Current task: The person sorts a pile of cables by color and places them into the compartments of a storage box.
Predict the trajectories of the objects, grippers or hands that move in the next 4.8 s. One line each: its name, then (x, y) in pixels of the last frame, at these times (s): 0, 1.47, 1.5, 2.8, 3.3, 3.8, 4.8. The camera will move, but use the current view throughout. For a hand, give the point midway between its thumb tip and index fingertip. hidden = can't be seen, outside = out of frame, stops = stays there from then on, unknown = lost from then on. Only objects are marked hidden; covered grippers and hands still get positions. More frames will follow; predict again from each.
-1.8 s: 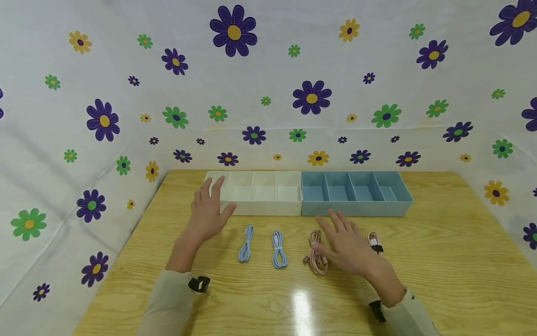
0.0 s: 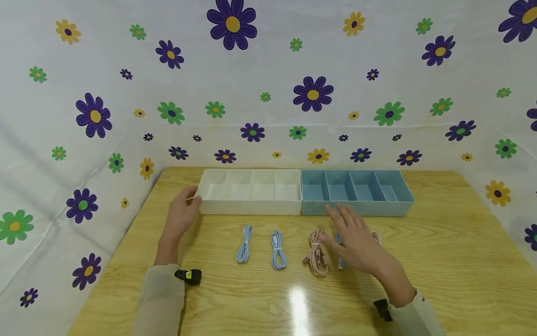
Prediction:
right hand: (312, 217) (307, 223) (307, 223) (322, 227) (325, 226) (321, 230) (321, 240)

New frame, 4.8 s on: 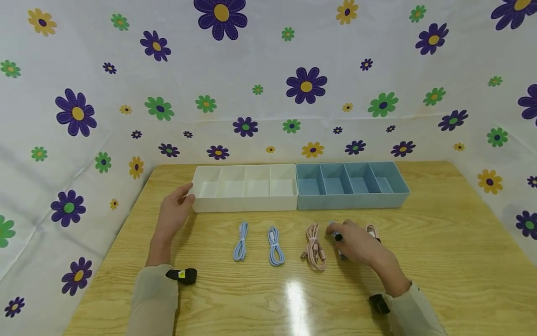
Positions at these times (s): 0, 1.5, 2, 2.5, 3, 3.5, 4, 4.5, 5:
light blue coiled cable with black strap: (339, 240) (335, 219) (326, 209) (318, 202) (299, 191) (284, 182) (278, 179) stops
right hand: (318, 235) (317, 217) (308, 206) (302, 198) (283, 189) (270, 179) (264, 176) stops

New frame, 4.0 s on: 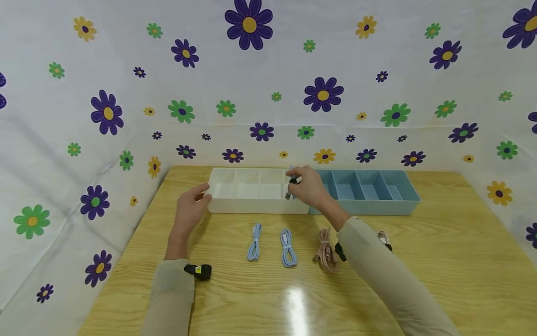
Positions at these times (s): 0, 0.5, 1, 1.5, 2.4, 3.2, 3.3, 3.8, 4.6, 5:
right hand: (279, 179) (281, 178) (280, 179) (280, 180) (278, 185) (277, 193) (277, 193) (278, 195) (278, 187) (280, 184)

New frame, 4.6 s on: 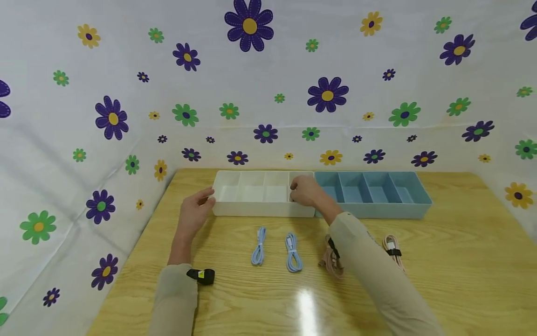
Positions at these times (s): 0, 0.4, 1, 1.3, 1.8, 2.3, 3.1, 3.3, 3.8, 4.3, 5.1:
right hand: (282, 189) (284, 186) (290, 183) (291, 192) (293, 200) (300, 208) (295, 219) (296, 220) (296, 221) (292, 226) (288, 232)

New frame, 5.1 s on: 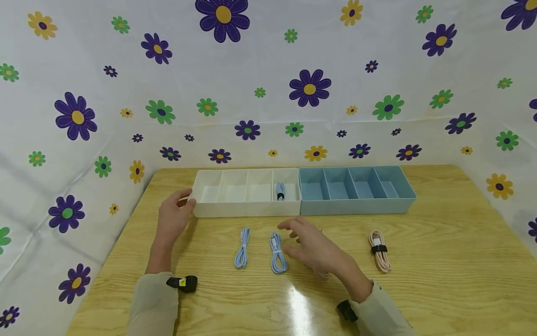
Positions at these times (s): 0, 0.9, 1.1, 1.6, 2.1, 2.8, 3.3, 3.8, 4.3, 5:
light blue coiled cable: (278, 253) (278, 253) (278, 253) (275, 251) (275, 249) (278, 247) (280, 236) (283, 226) stops
right hand: (272, 233) (260, 246) (258, 251) (260, 255) (262, 253) (265, 249) (266, 235) (267, 226) stops

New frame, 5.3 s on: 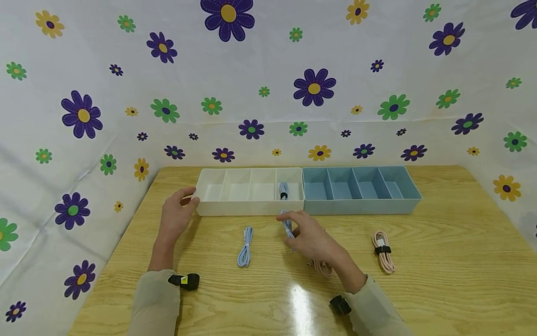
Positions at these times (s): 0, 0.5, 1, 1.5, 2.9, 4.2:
light blue coiled cable: (288, 228) (289, 227) (291, 227) (296, 228) (291, 212) (272, 188)
right hand: (271, 225) (272, 225) (274, 225) (277, 222) (275, 206) (256, 180)

